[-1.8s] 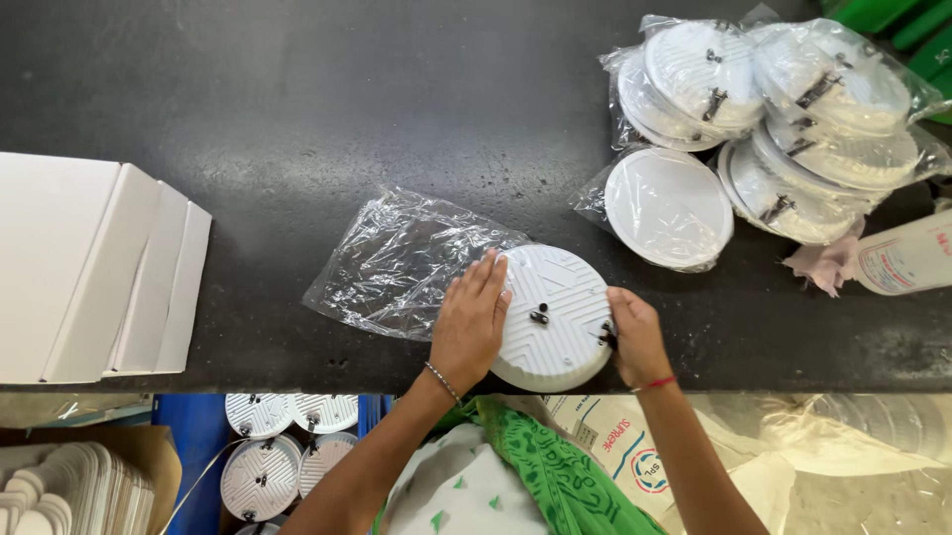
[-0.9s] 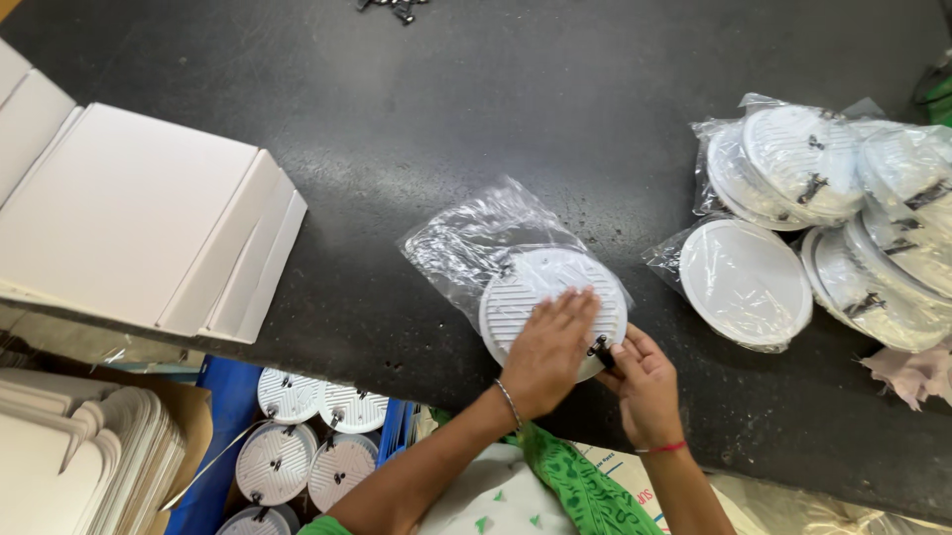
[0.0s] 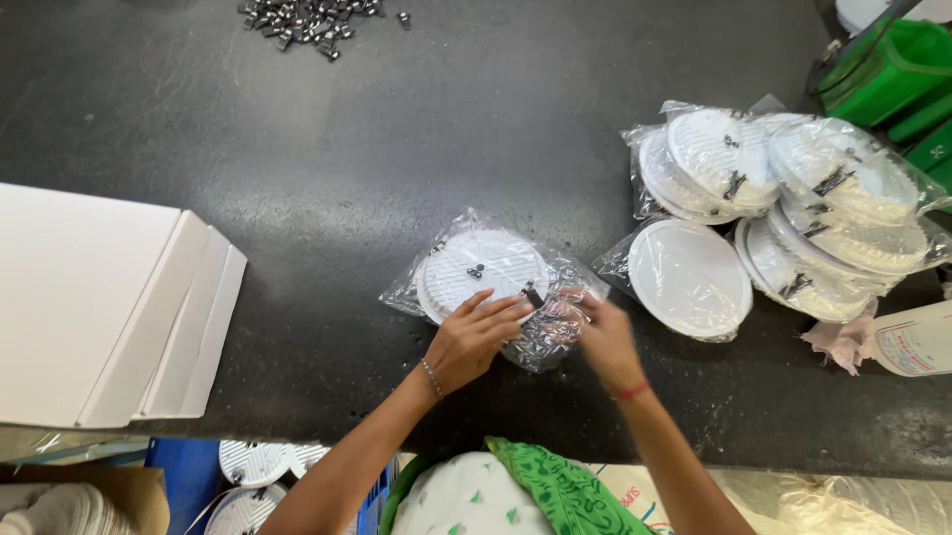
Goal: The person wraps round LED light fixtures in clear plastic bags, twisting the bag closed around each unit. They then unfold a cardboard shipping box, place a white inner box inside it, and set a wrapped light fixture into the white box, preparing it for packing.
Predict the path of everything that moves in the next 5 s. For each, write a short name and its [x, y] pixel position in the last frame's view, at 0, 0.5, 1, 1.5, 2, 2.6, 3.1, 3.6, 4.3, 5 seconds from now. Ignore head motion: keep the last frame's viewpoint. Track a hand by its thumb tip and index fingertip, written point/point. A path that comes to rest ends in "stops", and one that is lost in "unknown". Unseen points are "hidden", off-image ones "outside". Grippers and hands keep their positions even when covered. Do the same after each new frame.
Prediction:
round white LED light fixture: [482, 281] [525, 388] [523, 399] [523, 396] [525, 400] [542, 403] [688, 281] [698, 271] stops
clear plastic bag: [498, 290] [529, 351] [530, 376] [538, 379] [536, 386] [568, 392] [704, 278] [696, 270] [687, 273] [687, 273]
white printed sack: [632, 501] [632, 501] [632, 501] [632, 501] [632, 501] [632, 501] [632, 501] [632, 501] [632, 501] outside
left hand: [508, 330]/[518, 323] [463, 307]/[472, 317] [511, 304]/[504, 297] [574, 356]/[547, 316] [520, 331]/[525, 323] [516, 351]/[544, 332] [472, 334]/[471, 280] [490, 357]/[499, 330] [527, 392]/[541, 377] [595, 508]/[610, 485]
right hand: [570, 309]/[561, 293] [562, 330]/[535, 318] [534, 353]/[533, 346] [537, 336]/[525, 328] [536, 327]/[532, 341] [544, 364]/[531, 348] [678, 358]/[690, 326] [680, 323]/[683, 302] outside outside/[661, 532]

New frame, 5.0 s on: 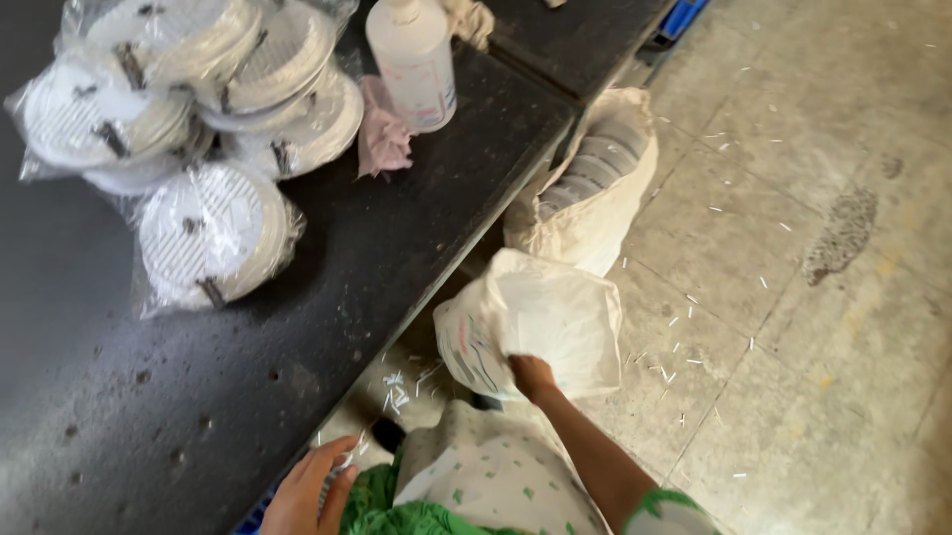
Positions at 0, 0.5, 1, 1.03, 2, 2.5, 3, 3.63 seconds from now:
white printed sack: [528, 327] [482, 315] [463, 336] [463, 336] [465, 310] [477, 284] [441, 338] [441, 338]
left hand: [353, 470]/[355, 437] [376, 484]/[369, 450] [375, 465]/[367, 433] [377, 462]/[369, 431] [405, 479]/[396, 446] [392, 485]/[383, 453] [417, 466]/[402, 447] [427, 505]/[410, 497]
right hand: [511, 362]/[505, 361] [423, 268]/[422, 262] [531, 304]/[569, 282] [526, 317]/[563, 305] [442, 257]/[441, 241] [520, 213]/[539, 189] [467, 306]/[453, 278] [443, 381]/[422, 369]

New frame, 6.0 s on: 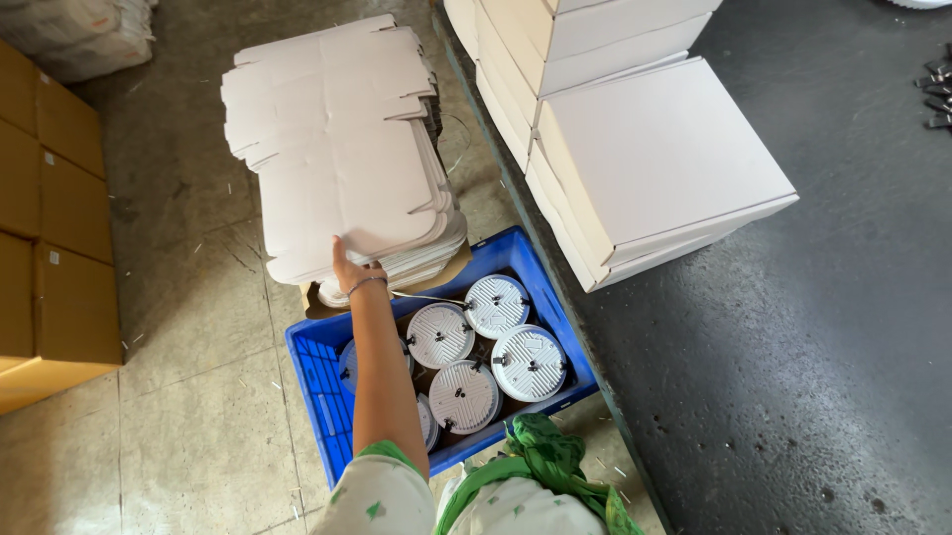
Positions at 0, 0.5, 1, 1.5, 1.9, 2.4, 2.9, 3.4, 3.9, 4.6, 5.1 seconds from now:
stack of flat cardboard box blanks: [339, 149] [334, 147] [329, 232] [286, 417] outside outside outside outside [355, 532] outside outside
left hand: [329, 229]/[344, 240] [326, 212]/[331, 217] [323, 318]/[333, 303] [202, 528]/[198, 498] outside outside/[258, 511] [162, 527]/[128, 489] [226, 522]/[202, 489] [335, 373]/[302, 342] [790, 388]/[810, 310] [781, 352]/[753, 304]

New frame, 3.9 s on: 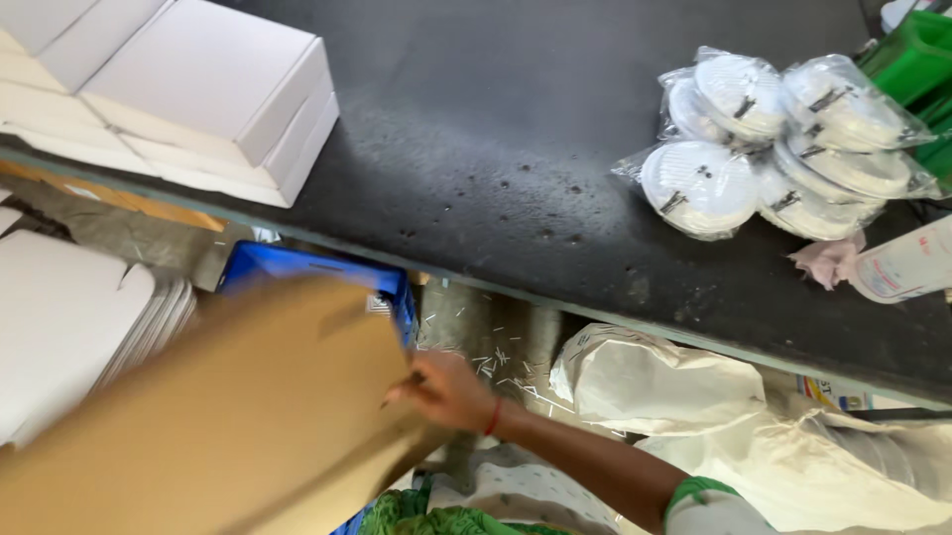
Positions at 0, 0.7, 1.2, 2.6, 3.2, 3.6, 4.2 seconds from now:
stack of flat cardboard box blanks: [223, 424] [548, 115] [547, 104] [607, 131] stops
folding cardboard box, white outside: hidden [531, 130] [529, 134] [505, 149] [501, 161] [505, 142] [486, 148]
left hand: [154, 442]/[87, 456] [417, 127]/[373, 74] [422, 130]/[387, 119] [395, 190]/[398, 179] [397, 205]/[401, 199] [491, 206]/[473, 164] [451, 123]/[427, 102]
right hand: [396, 391]/[393, 369] [627, 166]/[642, 152] [618, 211]/[638, 200] [636, 217]/[636, 214] [606, 219]/[611, 208] [544, 185]/[563, 167] [519, 165]/[529, 164]

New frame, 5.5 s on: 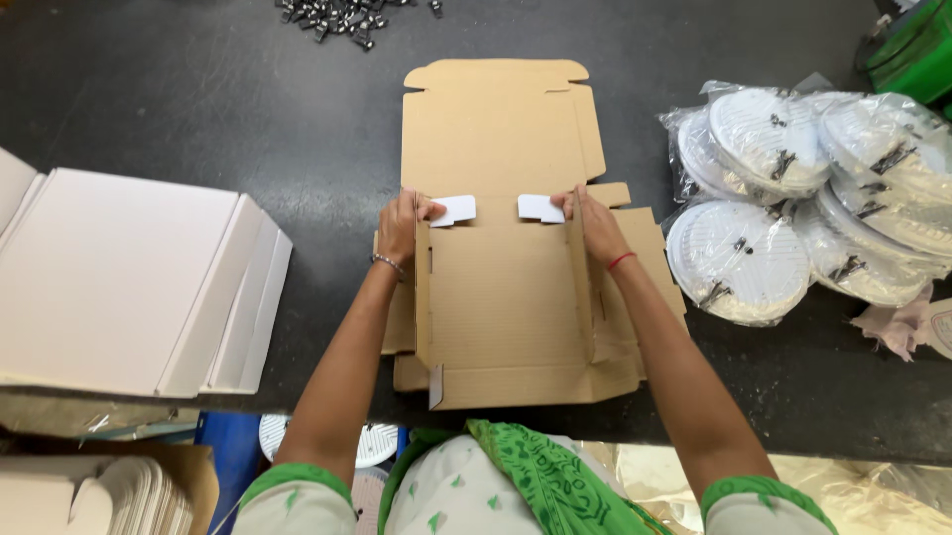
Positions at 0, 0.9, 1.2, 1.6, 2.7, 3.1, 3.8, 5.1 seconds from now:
folding cardboard box, white outside: [500, 260] [501, 271] [506, 272] [508, 271] [509, 289] [510, 283] [533, 288] [522, 262]
left hand: [430, 180]/[431, 196] [471, 416]/[465, 386] [500, 408]/[479, 374] [487, 395]/[465, 366] [403, 240]/[441, 244] [392, 239]/[432, 239] [408, 265]/[430, 256] [459, 262]/[434, 240]
right hand: [573, 172]/[555, 201] [554, 437]/[562, 392] [546, 439]/[552, 394] [545, 443]/[541, 402] [590, 399]/[582, 375] [632, 241]/[633, 231] [597, 423]/[583, 394] [524, 379]/[491, 345]

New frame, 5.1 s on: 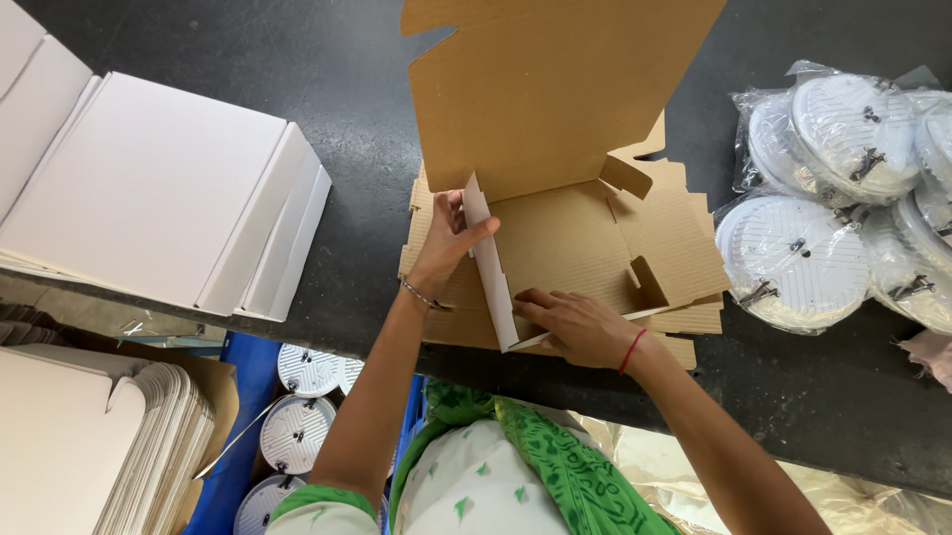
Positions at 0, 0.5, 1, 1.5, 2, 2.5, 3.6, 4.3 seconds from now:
folding cardboard box, white outside: [558, 230] [560, 230] [557, 225] [554, 223] [602, 210] [597, 212] [561, 225] [538, 214]
left hand: [493, 221]/[471, 195] [516, 222]/[470, 190] [501, 213]/[465, 179] [485, 219]/[457, 178] [572, 325]/[558, 288] [569, 288]/[553, 275] [483, 288]/[492, 286] [530, 328]/[509, 293]
right hand: [542, 346]/[514, 308] [545, 348]/[541, 320] [535, 251]/[531, 241] [527, 260]/[534, 232] [607, 309]/[603, 280] [581, 295]/[600, 293] [660, 337]/[646, 290] [624, 324]/[605, 281]

